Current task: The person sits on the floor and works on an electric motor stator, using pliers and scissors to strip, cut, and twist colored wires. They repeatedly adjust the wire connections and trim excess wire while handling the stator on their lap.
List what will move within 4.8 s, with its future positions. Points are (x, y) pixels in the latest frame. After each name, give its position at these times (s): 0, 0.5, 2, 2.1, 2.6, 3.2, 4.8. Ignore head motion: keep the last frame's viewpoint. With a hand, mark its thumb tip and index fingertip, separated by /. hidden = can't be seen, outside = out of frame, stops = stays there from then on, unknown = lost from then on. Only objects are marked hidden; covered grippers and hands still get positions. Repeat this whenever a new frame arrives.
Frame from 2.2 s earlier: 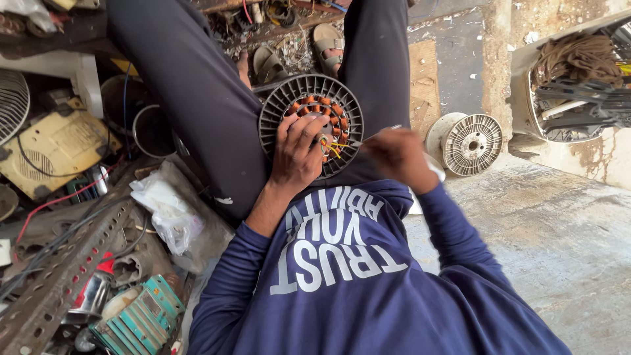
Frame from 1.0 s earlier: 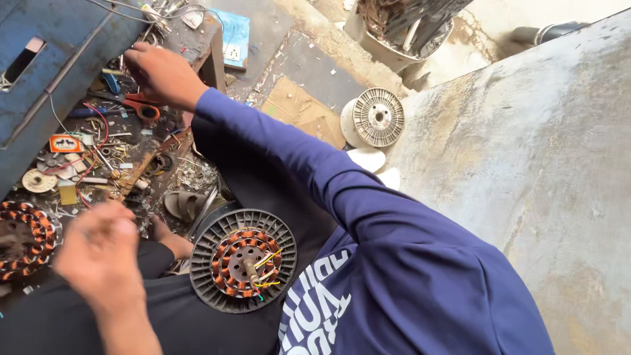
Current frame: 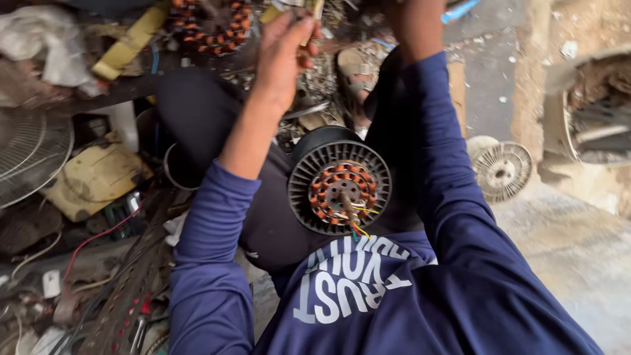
orange-handled scissors: hidden hidden (351, 81) (350, 81) (354, 80) (371, 69) hidden
left hand: (309, 18)/(316, 25) (297, 14)/(303, 30) (322, 40)/(313, 45) (321, 40)/(313, 45) (319, 34)/(309, 46) (331, 31)/(328, 44) unknown

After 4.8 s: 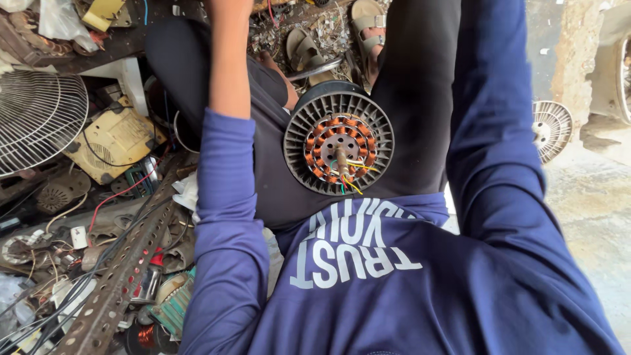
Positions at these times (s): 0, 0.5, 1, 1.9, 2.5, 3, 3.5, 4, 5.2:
thin cream insulation sleeve: hidden (346, 185) (393, 191) (392, 163) (387, 168) (384, 167) hidden hidden hidden

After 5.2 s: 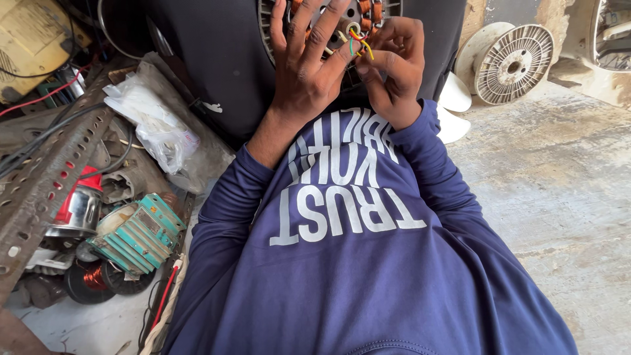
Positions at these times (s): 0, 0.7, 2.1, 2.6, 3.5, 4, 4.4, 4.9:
copper-wound motor stator on black spool: (333, 14) (327, 17) (318, 5) (315, 8) (305, 13) stops
left hand: (346, 43)/(357, 36) (322, 48)/(322, 33) (321, 49)/(322, 36) (325, 50)/(329, 39) (325, 45)/(330, 33) (327, 46)/(330, 35) (324, 46)/(328, 37) (321, 47)/(325, 35)
right hand: (358, 56)/(361, 55) (342, 45)/(348, 31) (351, 41)/(354, 38) (351, 46)/(353, 44) (347, 60)/(342, 54) (352, 50)/(344, 40) (353, 40)/(349, 39) (357, 37)/(351, 31)

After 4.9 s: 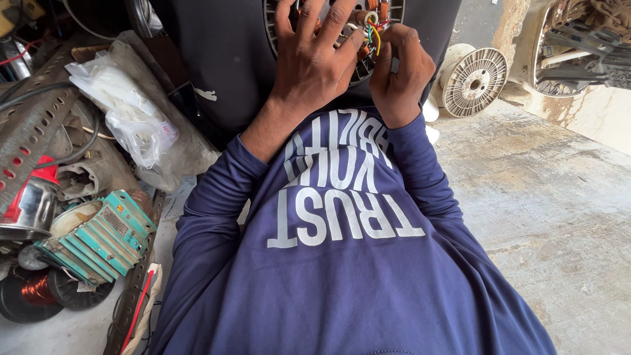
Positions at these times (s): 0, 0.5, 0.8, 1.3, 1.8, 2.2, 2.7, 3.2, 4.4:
left hand: (348, 45)/(353, 33) (349, 48)/(357, 33) (357, 45)/(362, 38) (357, 43)/(363, 34) (354, 42)/(362, 30) (350, 44)/(355, 38) (353, 42)/(354, 41) (349, 47)/(352, 46) (366, 48)/(359, 52)
right hand: (389, 39)/(388, 32) (383, 35)/(385, 31) (383, 31)/(388, 35) (376, 32)/(382, 29) (377, 29)/(379, 23) (374, 54)/(375, 37) (373, 62)/(380, 48) (379, 63)/(381, 44) (382, 64)/(381, 57)

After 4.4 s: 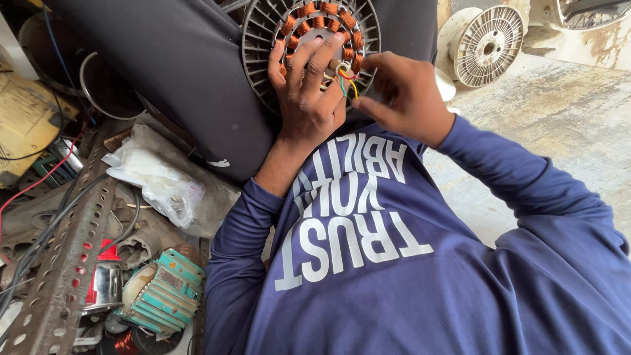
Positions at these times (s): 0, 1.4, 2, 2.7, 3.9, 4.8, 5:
copper-wound motor stator on black spool: (318, 43) (321, 43) (318, 43) (320, 47) (320, 45) (330, 45) (333, 43)
left hand: (346, 73)/(342, 78) (346, 71)/(344, 74) (344, 72)/(343, 75) (343, 72)/(342, 76) (341, 71)/(341, 75) (358, 68)/(351, 68) (363, 65)/(355, 68)
right hand: (366, 85)/(363, 78) (363, 78)/(363, 76) (369, 78)/(372, 71) (362, 74)/(363, 87) (364, 71)/(360, 83) (370, 77)/(376, 72) (373, 70)/(378, 71)

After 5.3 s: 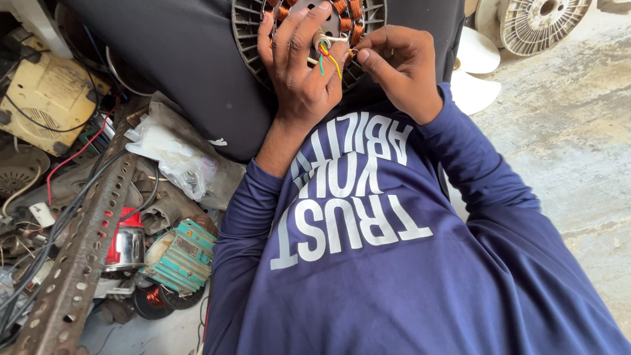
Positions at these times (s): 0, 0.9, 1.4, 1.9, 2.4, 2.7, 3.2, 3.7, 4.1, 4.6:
left hand: (344, 48)/(344, 49) (339, 67)/(336, 55) (334, 63)/(334, 57) (336, 58)/(334, 52) (336, 61)/(332, 54) (332, 60)/(333, 53) (332, 65)/(335, 52) (315, 64)/(316, 54) (324, 46)/(323, 39) (319, 47)/(314, 40)
right hand: (363, 55)/(363, 55) (362, 52)/(365, 51) (358, 62)/(357, 56) (359, 51)/(358, 49) (362, 51)/(361, 45) (356, 56)/(357, 45) (359, 53)/(357, 47) (333, 63)/(335, 52) (329, 68)/(339, 60) (331, 67)/(339, 58)

